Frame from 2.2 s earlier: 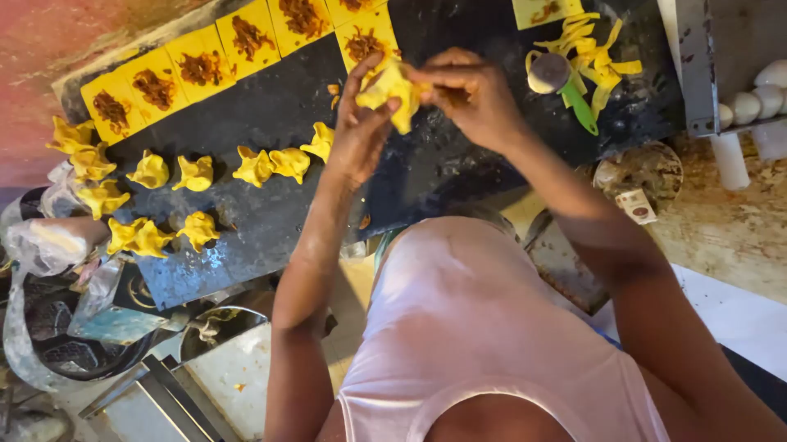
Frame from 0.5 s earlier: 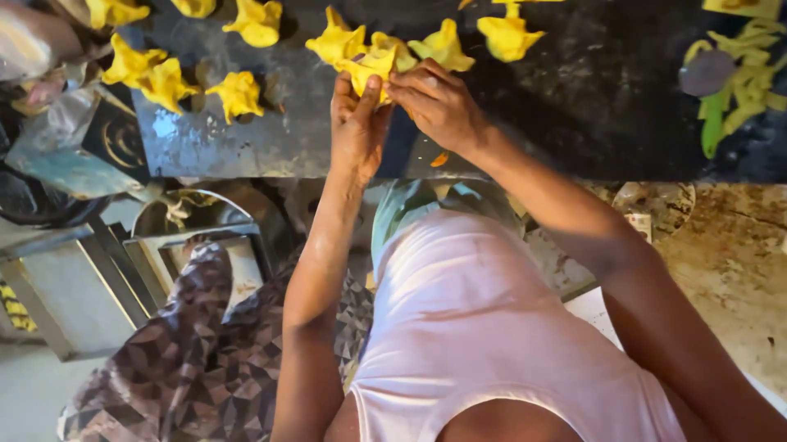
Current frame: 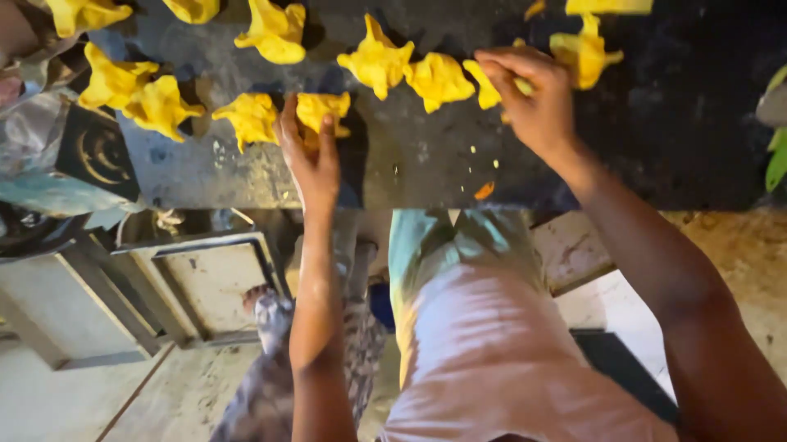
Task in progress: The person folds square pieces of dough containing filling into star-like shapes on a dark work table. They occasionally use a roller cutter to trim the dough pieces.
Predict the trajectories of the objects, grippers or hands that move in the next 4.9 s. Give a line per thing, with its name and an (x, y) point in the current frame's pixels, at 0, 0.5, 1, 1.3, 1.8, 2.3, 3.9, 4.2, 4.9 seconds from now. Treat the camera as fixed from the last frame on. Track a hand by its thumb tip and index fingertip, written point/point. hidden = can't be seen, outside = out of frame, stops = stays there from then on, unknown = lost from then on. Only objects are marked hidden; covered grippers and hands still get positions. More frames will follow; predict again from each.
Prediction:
star-shaped yellow dumpling: (322, 114) (472, 166) stops
yellow dough piece with filling: hidden hidden hidden (350, 2) (376, 21) (358, 27) (339, 30) (345, 41) outside
green-handled roller cutter: (777, 133) (777, 133) (777, 133) (777, 133) (777, 133) (777, 133) hidden hidden (602, 150)
left hand: (328, 120)/(291, 97) (338, 33)/(312, 2) (311, 10)/outside (288, 70)/(278, 56) (295, 13)/(292, 0) (336, 27)/(340, 1) outside (316, 9)/(317, 1) outside
right hand: (483, 74)/(479, 61) outside unknown

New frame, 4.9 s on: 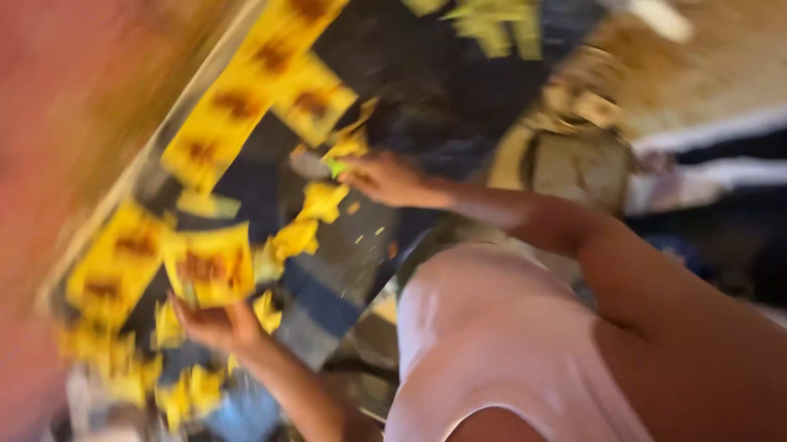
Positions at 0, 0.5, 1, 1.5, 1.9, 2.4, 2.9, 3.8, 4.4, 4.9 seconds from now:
yellow dough piece with filling: (210, 266) (339, 189) (345, 106) (381, 100) (384, 104) (383, 100) (375, 91) (329, 141) (356, 102) (339, 77)
green-handled roller cutter: (322, 165) (384, 110) (405, 42) (388, 28) (376, 37) (452, 3) outside stops
left hand: (173, 297)/(178, 262) (305, 185)/(311, 170) (338, 83)/(347, 88) (382, 79)/(360, 85) (372, 91)/(357, 97) (374, 94)/(369, 89) (354, 80)/(347, 78) (296, 139)/(307, 120) (326, 101)/(333, 85) (322, 78)/(319, 67)
right hand: (344, 178)/(334, 158) (390, 131)/(383, 112) (412, 72)/(410, 55) (399, 45)/(389, 26) (388, 53)/(377, 38) (466, 33)/outside (376, 60)/(372, 77) outside unknown

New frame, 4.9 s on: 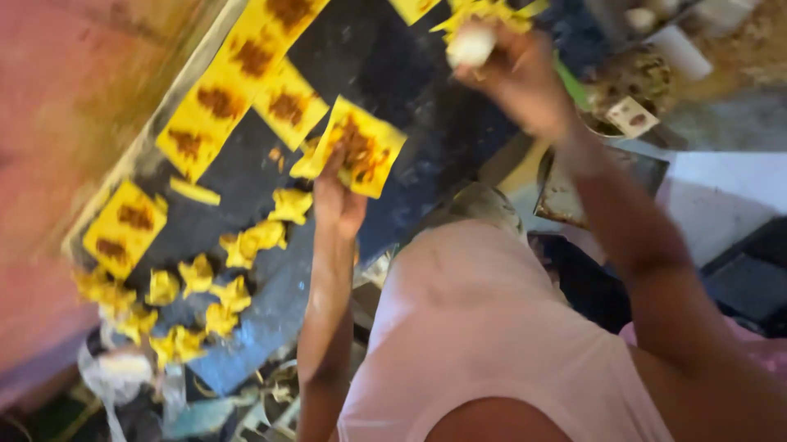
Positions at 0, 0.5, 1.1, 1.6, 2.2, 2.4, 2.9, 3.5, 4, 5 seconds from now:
yellow dough piece with filling: (359, 147) (324, 197) (321, 206) (319, 209) (316, 204) (330, 193) (323, 210) (308, 209) (280, 215) (254, 285)
peeled boiled egg: (471, 45) (309, 208) (323, 207) hidden hidden hidden hidden hidden hidden hidden
left hand: (340, 146)/(346, 128) (299, 198)/(312, 183) (324, 212)/(318, 184) (298, 213)/(300, 197) (297, 245)/(274, 191) (327, 218)/(310, 184) (318, 225)/(309, 190) (299, 243)/(282, 198) (265, 235)/(256, 210) (249, 311)/(228, 295)
right hand: (483, 69)/(478, 36) (325, 224)/(308, 208) (317, 191)/(312, 175) (331, 249)/(302, 237) (317, 231)/(305, 203) (332, 215)/(334, 197) (332, 237)/(318, 225) (304, 229)/(314, 199) (292, 234)/(282, 222) (258, 318)/(233, 310)

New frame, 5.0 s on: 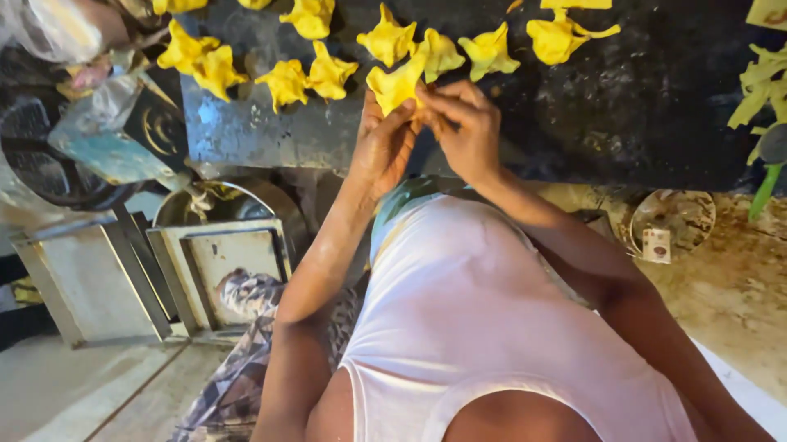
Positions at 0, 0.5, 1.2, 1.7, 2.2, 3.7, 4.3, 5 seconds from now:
yellow dough piece with filling: (396, 86) (354, 93) (211, 34) outside stops
green-handled roller cutter: (772, 166) (772, 166) (772, 166) (772, 166) (772, 166) (772, 166) (772, 166) (692, 130)
left hand: (408, 105)/(394, 68) (349, 105)/(341, 80) (247, 12)/outside outside outside outside outside outside
right hand: (418, 120)/(419, 88) (372, 124)/(363, 107) (460, 111)/(463, 87) (456, 102)/(462, 80) (466, 82)/(477, 60) (484, 59)/(496, 32) (497, 33)/outside (671, 153)/(683, 154)

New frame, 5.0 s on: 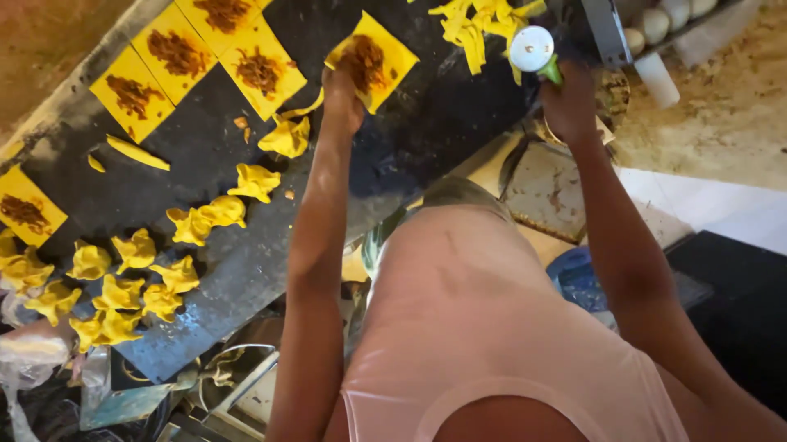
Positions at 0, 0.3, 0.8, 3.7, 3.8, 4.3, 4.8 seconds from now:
yellow dough piece with filling: (370, 63) (364, 68) (360, 76) (358, 108) (364, 109) (316, 154) (239, 205)
green-handled roller cutter: (539, 58) (380, 26) (405, 68) (506, 65) stops
peeled boiled egg: hidden hidden hidden hidden outside (314, 150) (235, 202)
yellow dough strip: hidden hidden (374, 40) (422, 21) stops
left hand: (348, 51)/(354, 45) (345, 58)/(346, 50) (336, 61)/(341, 54) (295, 96)/(332, 67) (301, 99)/(340, 70) (266, 138)/(299, 113) (242, 209)/(225, 184)
right hand: (542, 85)/(552, 78) (399, 48)/(401, 22) (417, 82)/(428, 69) outside outside (330, 163)/(303, 144) (205, 189)/(186, 177)

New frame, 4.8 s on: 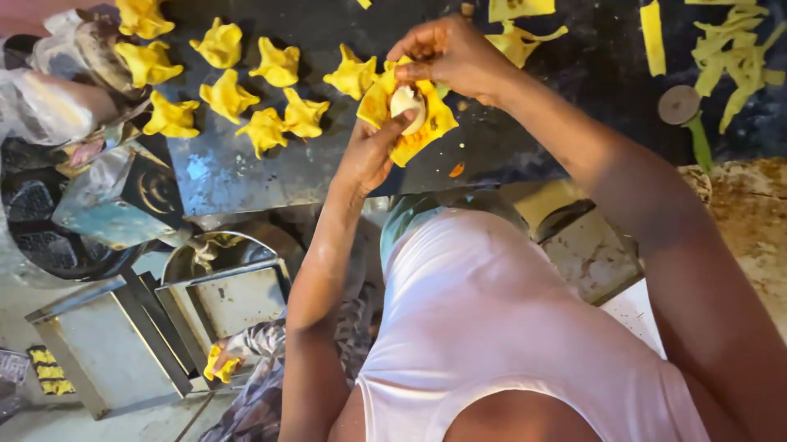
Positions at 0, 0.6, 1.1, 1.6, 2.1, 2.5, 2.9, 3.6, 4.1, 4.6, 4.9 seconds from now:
yellow dough piece with filling: (407, 113) (420, 105) (496, 105) (529, 107) (519, 106) (531, 80) (536, 74) (521, 72) (528, 69) (536, 78) (535, 77)
left hand: (412, 118)/(407, 88) (412, 93)/(417, 67) (486, 93)/(506, 74) (523, 111)/(534, 85) (526, 106)/(540, 80) (528, 75)/(545, 50) (537, 88)/(552, 46) (517, 78)/(518, 44) (519, 80)/(522, 51) (530, 84)/(534, 47) (529, 88)/(534, 66)
right hand: (404, 79)/(395, 57) (433, 149)/(420, 119) (511, 110)/(526, 77) (550, 114)/(556, 104) (537, 87)/(544, 73) (521, 129)/(538, 96) (547, 88)/(561, 73) (553, 95)/(582, 55) (548, 103)/(572, 69) (555, 110)/(561, 88) (527, 123)/(543, 100)

